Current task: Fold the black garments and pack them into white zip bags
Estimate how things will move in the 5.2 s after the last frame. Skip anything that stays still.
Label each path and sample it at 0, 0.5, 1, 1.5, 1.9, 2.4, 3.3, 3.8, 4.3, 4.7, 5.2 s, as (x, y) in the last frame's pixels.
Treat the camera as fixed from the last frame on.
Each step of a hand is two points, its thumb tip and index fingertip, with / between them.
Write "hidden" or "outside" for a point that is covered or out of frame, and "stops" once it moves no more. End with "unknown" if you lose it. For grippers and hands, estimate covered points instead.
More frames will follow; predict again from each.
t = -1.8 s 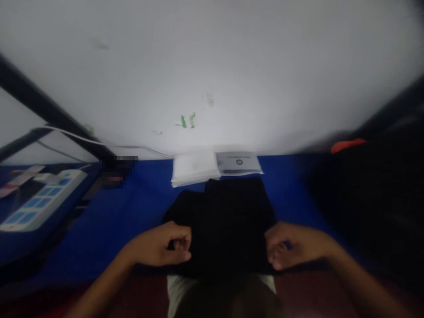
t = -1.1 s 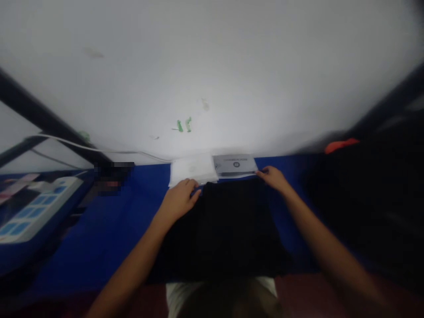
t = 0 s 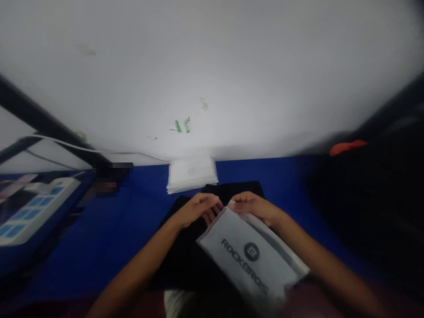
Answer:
white ROCKBROS zip bag: (250, 258) (228, 248) (208, 228) (223, 245) (228, 195) (217, 179) (191, 169) stops
black garment: hidden hidden hidden hidden (246, 195) (248, 189) (231, 210) (235, 213) (257, 223) (249, 219) (214, 226)
left hand: (220, 200)/(220, 210) (216, 203)/(209, 212) (195, 191)/(194, 199) (211, 203)/(208, 211) (199, 200)/(214, 203) (193, 185)/(190, 189) (176, 169)/(168, 166) (225, 219)/(227, 205) (265, 237)/(252, 219) (245, 224)/(253, 202) (166, 220)/(162, 223)
right hand: (231, 205)/(232, 209) (226, 203)/(235, 214) (237, 207)/(232, 207) (236, 242)/(228, 236) (240, 195)/(236, 188) (249, 185)/(249, 183) (246, 204)/(238, 194) (243, 213)/(235, 206) unknown

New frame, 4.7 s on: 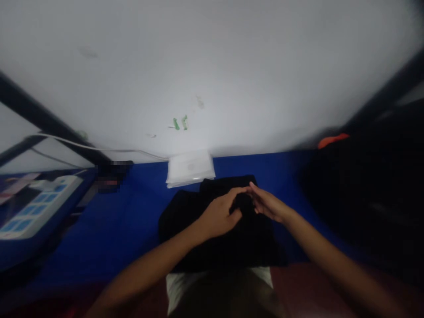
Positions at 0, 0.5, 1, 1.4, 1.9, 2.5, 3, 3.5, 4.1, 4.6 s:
black garment: (244, 208) (212, 215) (214, 215) (225, 217) (225, 202) (224, 215) (225, 234) (228, 226) (227, 224) (223, 222)
left hand: (240, 211)/(247, 192) (167, 210)/(163, 213) (175, 213)/(177, 203) (203, 217)/(208, 214) (202, 186)/(202, 186) (200, 212)/(197, 209) (193, 239)/(190, 237) (207, 226)/(208, 206) (218, 224)/(217, 198) (217, 206)/(215, 196)
right hand: (249, 185)/(238, 192) (251, 202)/(247, 190) (254, 214)/(248, 200) (257, 234)/(250, 220) (256, 189)/(254, 190) (252, 212)/(250, 205) (268, 261)/(267, 259) (272, 256)/(261, 249) (236, 202)/(238, 204) (231, 192)/(238, 195)

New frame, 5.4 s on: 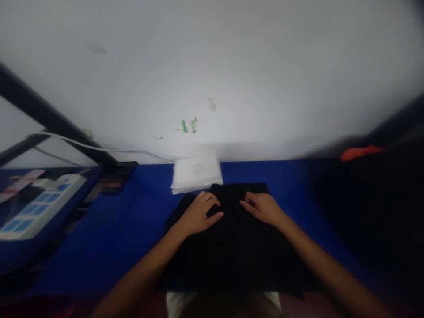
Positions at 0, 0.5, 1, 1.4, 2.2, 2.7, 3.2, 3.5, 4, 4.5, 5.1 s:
left hand: (222, 214)/(221, 208) (222, 214)/(221, 208) (222, 214)/(221, 208) (222, 214)/(221, 208) (222, 214)/(221, 208) (222, 214)/(221, 208) (222, 214)/(221, 208) (217, 237)/(220, 225) (176, 274)/(183, 274) (173, 276)/(181, 278) (182, 216)/(184, 211)
right hand: (242, 202)/(249, 206) (242, 202)/(249, 206) (243, 202)/(249, 206) (242, 202)/(249, 207) (242, 202)/(249, 207) (242, 202)/(249, 207) (242, 202)/(249, 206) (247, 215)/(251, 215) (294, 307)/(283, 281) (294, 283)/(290, 279) (276, 218)/(274, 215)

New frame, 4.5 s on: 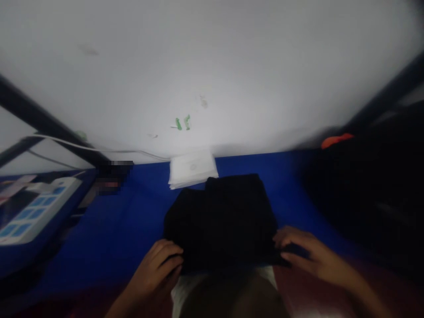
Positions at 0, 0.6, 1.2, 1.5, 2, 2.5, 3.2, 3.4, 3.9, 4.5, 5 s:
black garment: (227, 227) (226, 219) (233, 204) (232, 204) (231, 211) (214, 215) (234, 215) (243, 213) (241, 199) (242, 197) (250, 198)
left hand: (176, 260)/(183, 261) (181, 207)/(182, 204) (211, 188)/(211, 184) (206, 195)/(209, 192) (191, 222)/(195, 217) (169, 214)/(161, 203) (224, 211)/(220, 199) (238, 215)/(229, 195) (237, 193)/(233, 180) (187, 177)/(190, 174) (183, 178)/(186, 173)
right hand: (284, 255)/(280, 252) (267, 202)/(265, 201) (259, 184)/(257, 179) (268, 192)/(264, 191) (271, 227)/(270, 231) (248, 213)/(250, 219) (272, 207)/(269, 207) (275, 209)/(271, 203) (251, 217)/(235, 201) (253, 205)/(242, 193) (263, 207)/(252, 197)

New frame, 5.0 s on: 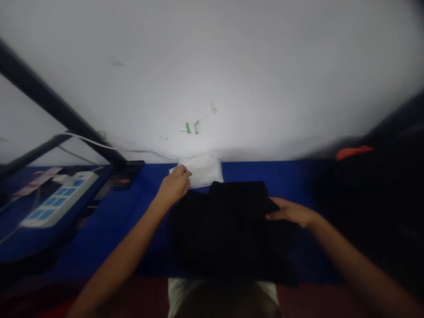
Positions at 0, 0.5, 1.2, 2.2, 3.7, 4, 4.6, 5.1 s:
white ROCKBROS zip bag: (198, 170) (214, 181) (224, 194) (227, 200) (218, 207) (219, 201) (220, 205) (240, 167)
black garment: (254, 207) (242, 210) (240, 213) (239, 206) (235, 216) (240, 204) hidden hidden
left hand: (188, 181)/(191, 176) (216, 205)/(217, 203) (224, 226)/(221, 227) (236, 234)/(236, 234) (215, 232)/(223, 233) (219, 224)/(227, 224) (212, 225)/(223, 225) (218, 251)/(214, 249)
right hand: (267, 218)/(256, 205) (243, 219)/(240, 201) (238, 214)/(236, 203) (233, 199)/(231, 191) (239, 224)/(236, 217) (236, 233)/(226, 230) (241, 207)/(237, 194) (252, 171)/(246, 169)

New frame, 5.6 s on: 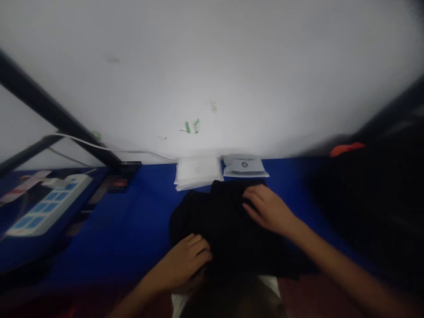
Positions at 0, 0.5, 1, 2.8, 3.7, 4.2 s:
black garment: (231, 230) (233, 234) (237, 233) (237, 227) (246, 227) (253, 220)
left hand: (201, 268)/(211, 262) (190, 259)/(195, 262) (205, 253)/(201, 226) (197, 226)/(200, 224) (238, 228)/(237, 222) (241, 215)/(232, 202)
right hand: (246, 206)/(242, 199) (285, 265)/(276, 264) (283, 218)/(280, 213) unknown

